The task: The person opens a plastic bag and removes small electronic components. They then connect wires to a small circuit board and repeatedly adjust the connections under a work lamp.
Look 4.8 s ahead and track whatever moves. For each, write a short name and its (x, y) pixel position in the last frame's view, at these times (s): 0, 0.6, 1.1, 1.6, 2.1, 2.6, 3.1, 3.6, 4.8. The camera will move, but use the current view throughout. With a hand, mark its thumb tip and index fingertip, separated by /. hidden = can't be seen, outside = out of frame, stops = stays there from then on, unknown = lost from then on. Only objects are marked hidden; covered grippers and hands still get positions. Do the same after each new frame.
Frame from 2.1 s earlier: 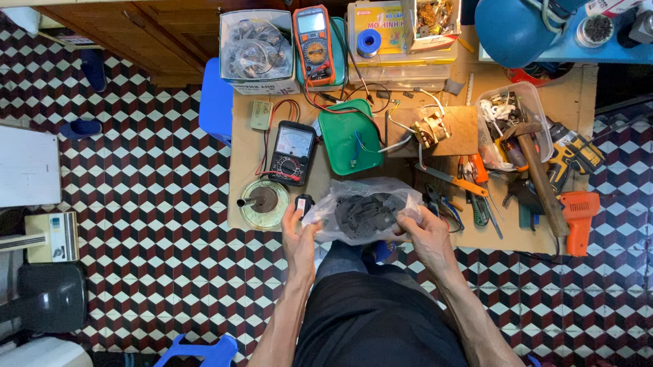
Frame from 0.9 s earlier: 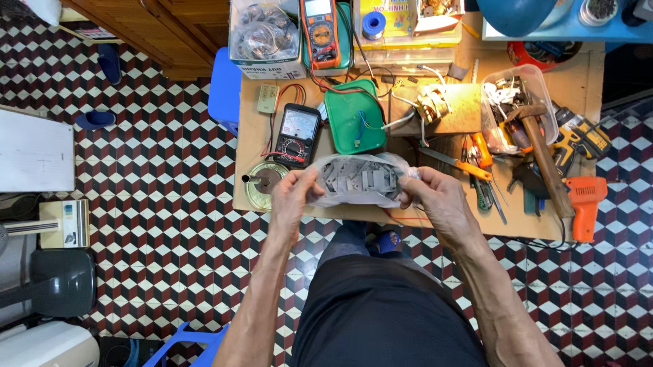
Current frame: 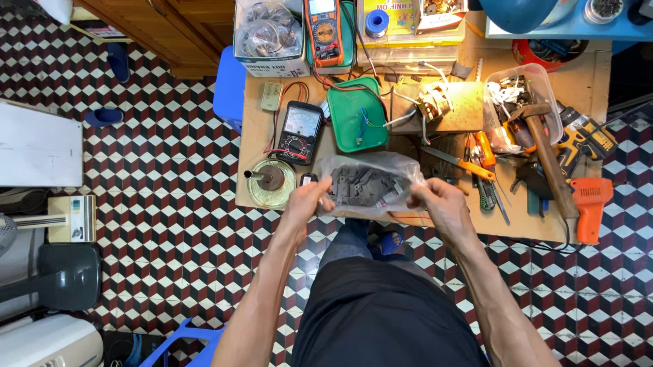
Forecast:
clear plastic bag of small metal parts: (367, 185) (373, 189) (374, 170) (363, 176) (375, 174) (370, 168) (372, 168) (341, 145) (365, 95)
left hand: (328, 178)/(332, 192) (339, 211)/(327, 213) (372, 204)/(366, 167) (358, 158)/(366, 175) (365, 158)/(373, 172) (363, 191)/(376, 150) (370, 177)/(369, 181) (335, 138)/(336, 146) (339, 75)/(336, 82)
right hand: (413, 185)/(410, 194) (422, 213)/(425, 221) (381, 187)/(382, 185) (366, 167)/(366, 168) (366, 185)/(370, 175) (378, 183)/(369, 179) (375, 184)/(373, 182) (351, 149)/(347, 147) (386, 103)/(391, 107)

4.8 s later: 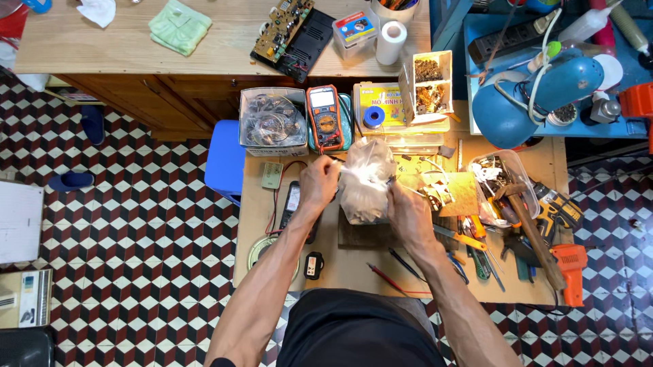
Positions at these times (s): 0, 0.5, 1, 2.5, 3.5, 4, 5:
left hand: (339, 164)/(335, 169) (360, 168)/(357, 172) (367, 182)/(365, 185) (367, 186)/(368, 174) (367, 189)/(365, 183) (365, 186)/(366, 179) (359, 187)/(357, 184)
right hand: (389, 194)/(393, 197) (387, 198)/(392, 200) (364, 156)/(366, 153) (382, 178)/(385, 175) (378, 185)/(375, 181) (370, 193)/(372, 192) (365, 192)/(360, 190)

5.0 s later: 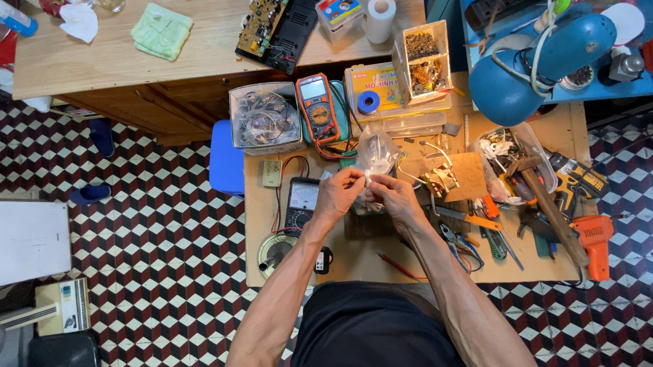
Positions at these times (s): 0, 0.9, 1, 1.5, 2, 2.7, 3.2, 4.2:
small transformer with wire leads: (439, 179) (439, 179) (439, 179) (440, 183) (404, 195) (354, 225) (365, 176) (325, 176)
flat brown wooden block: (462, 176) (462, 176) (462, 176) (462, 176) (482, 192) (423, 240) (423, 240) (421, 233)
left hand: (363, 179)/(361, 176) (364, 169)/(363, 167) (371, 163)/(366, 155) (449, 198)/(438, 174) (429, 195)/(402, 183) (356, 220)/(352, 215) (358, 172)/(355, 164) (318, 173)/(322, 165)
right hand: (371, 183)/(365, 181) (376, 209)/(375, 201) (393, 231)/(391, 216) (495, 249)/(487, 239) (497, 210)/(489, 199) (422, 201)/(419, 187) (409, 155)/(408, 152) (433, 232)/(437, 237)

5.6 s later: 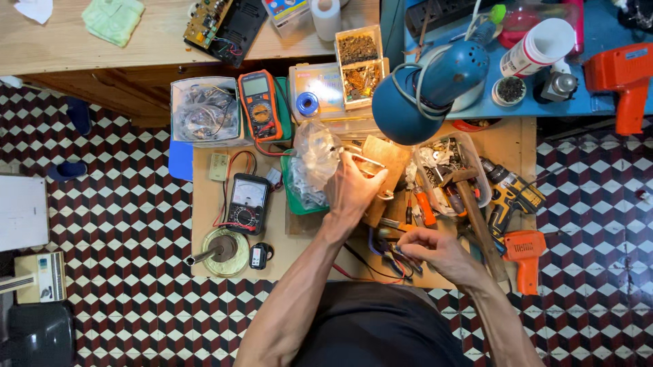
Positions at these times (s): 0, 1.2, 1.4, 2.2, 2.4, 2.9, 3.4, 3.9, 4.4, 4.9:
small transformer with wire leads: (357, 163) (376, 159) stops
left hand: (385, 172)/(351, 155) (355, 225)/(361, 223) (364, 222)/(368, 223) (370, 217)/(373, 219) (375, 212)/(376, 219) (378, 211)/(382, 215) (380, 211)/(382, 215) (373, 207)/(383, 209) (381, 214)/(397, 218) (379, 216)/(385, 225)
right hand: (403, 249)/(399, 251) (362, 240)/(358, 242) (367, 236)/(362, 237) (383, 223)/(376, 229) (385, 224)/(378, 231) (390, 224)/(384, 228) (393, 225)/(384, 229) (397, 223)/(388, 230) (396, 221)/(385, 230) (388, 233)/(378, 233)

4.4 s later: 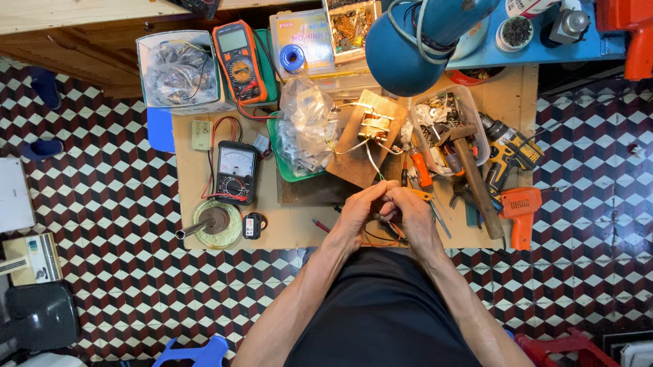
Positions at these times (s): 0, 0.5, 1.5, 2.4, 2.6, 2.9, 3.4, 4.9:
clear plastic bag of small metal parts: (306, 125) (306, 125) (306, 125) (313, 130) (313, 127) (326, 135) (320, 139) (315, 137)
left hand: (381, 183)/(398, 187) (378, 185)/(384, 194) (290, 190)/(305, 199) (255, 136)/(264, 139) (253, 129)/(269, 140) (287, 146)/(288, 130) (264, 130)/(259, 129) (241, 110)/(247, 107)
right hand: (397, 190)/(386, 199) (389, 202)/(378, 203) (330, 166)/(323, 177) (296, 147)/(300, 131) (292, 148)/(297, 148) (305, 160)/(303, 161) (304, 170)/(306, 173) (308, 152)/(307, 138)

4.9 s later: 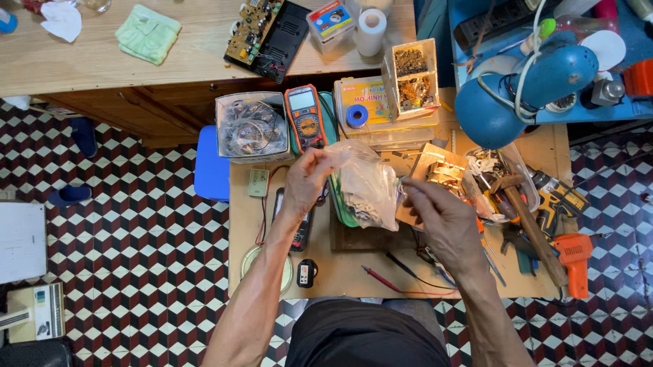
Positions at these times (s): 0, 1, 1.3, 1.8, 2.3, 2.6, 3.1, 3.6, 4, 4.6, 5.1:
clear plastic bag of small metal parts: (366, 187) (357, 182) (366, 192) (363, 192) (385, 196) (378, 204) (363, 196) (358, 195) stops
left hand: (331, 161)/(334, 159) (332, 155)/(344, 149) (337, 163)/(350, 156) (300, 141)/(307, 143) (378, 207)/(382, 152) (368, 223)/(362, 159) (376, 189)/(366, 209) (370, 173)/(364, 198) (349, 222)/(367, 216) (348, 216)/(338, 211) (322, 197)/(327, 198)
right hand: (416, 199)/(407, 186) (356, 189)/(359, 194) (344, 178)/(343, 174) (397, 244)/(400, 237) (400, 228)/(429, 207) (414, 245)/(420, 242) (385, 209)/(383, 191) (363, 225)/(371, 222) (376, 205)/(370, 195) (372, 196)/(368, 211) (380, 207)/(385, 207)

